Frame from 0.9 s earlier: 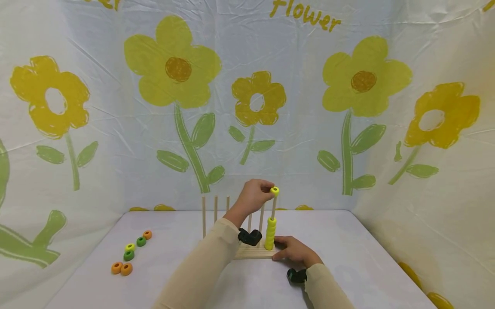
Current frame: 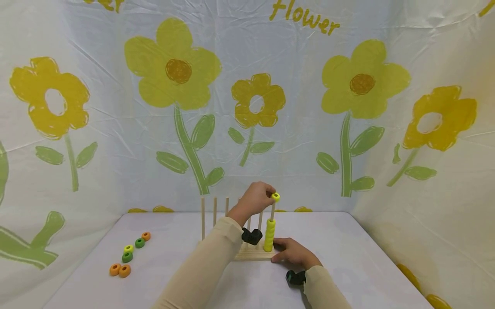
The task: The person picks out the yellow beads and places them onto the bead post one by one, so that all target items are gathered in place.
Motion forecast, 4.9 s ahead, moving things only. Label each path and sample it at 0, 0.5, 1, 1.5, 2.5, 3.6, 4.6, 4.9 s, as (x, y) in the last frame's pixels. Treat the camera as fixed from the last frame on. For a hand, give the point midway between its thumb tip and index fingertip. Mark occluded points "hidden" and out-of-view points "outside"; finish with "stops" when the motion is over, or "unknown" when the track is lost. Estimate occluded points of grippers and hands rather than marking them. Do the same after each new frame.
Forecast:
yellow bead: (275, 197) (272, 217) stops
left hand: (278, 198) (277, 197) (273, 192) (257, 192) (215, 192) (176, 203) (146, 220) (141, 226)

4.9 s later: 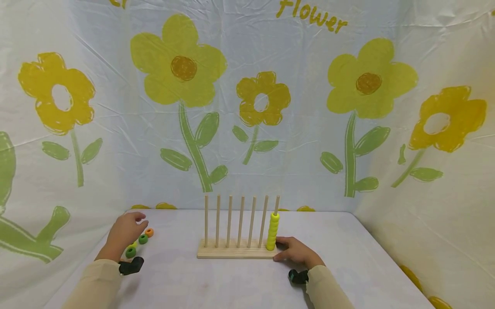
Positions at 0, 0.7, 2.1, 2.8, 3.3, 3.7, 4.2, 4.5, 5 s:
yellow bead: (134, 245) hidden hidden hidden (150, 225) (158, 222) (170, 221) (175, 221) (184, 217)
left hand: (145, 223) (137, 232) (134, 245) (140, 233) (151, 227) (159, 224) (171, 223) (177, 223) (185, 218)

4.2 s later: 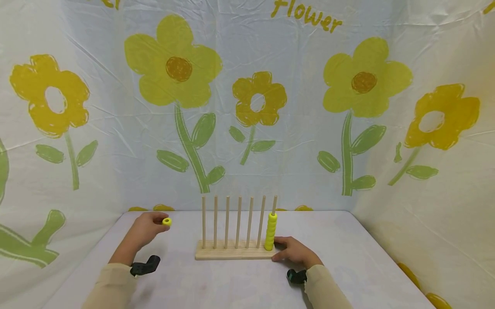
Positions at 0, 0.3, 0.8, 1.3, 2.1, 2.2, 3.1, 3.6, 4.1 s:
yellow bead: (167, 222) (171, 223) (180, 219) (192, 209) (211, 204) (213, 203) (239, 198) (249, 195) (257, 190)
left hand: (168, 225) (174, 225) (182, 220) (193, 210) (212, 205) (214, 205) (241, 199) (251, 196) (260, 192)

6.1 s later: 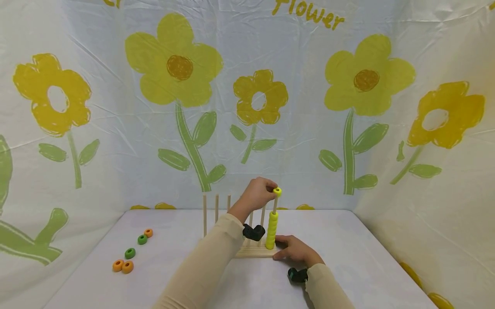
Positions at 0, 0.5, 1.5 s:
yellow bead: (278, 191) (275, 209) (275, 209)
left hand: (279, 192) (279, 192) (253, 189)

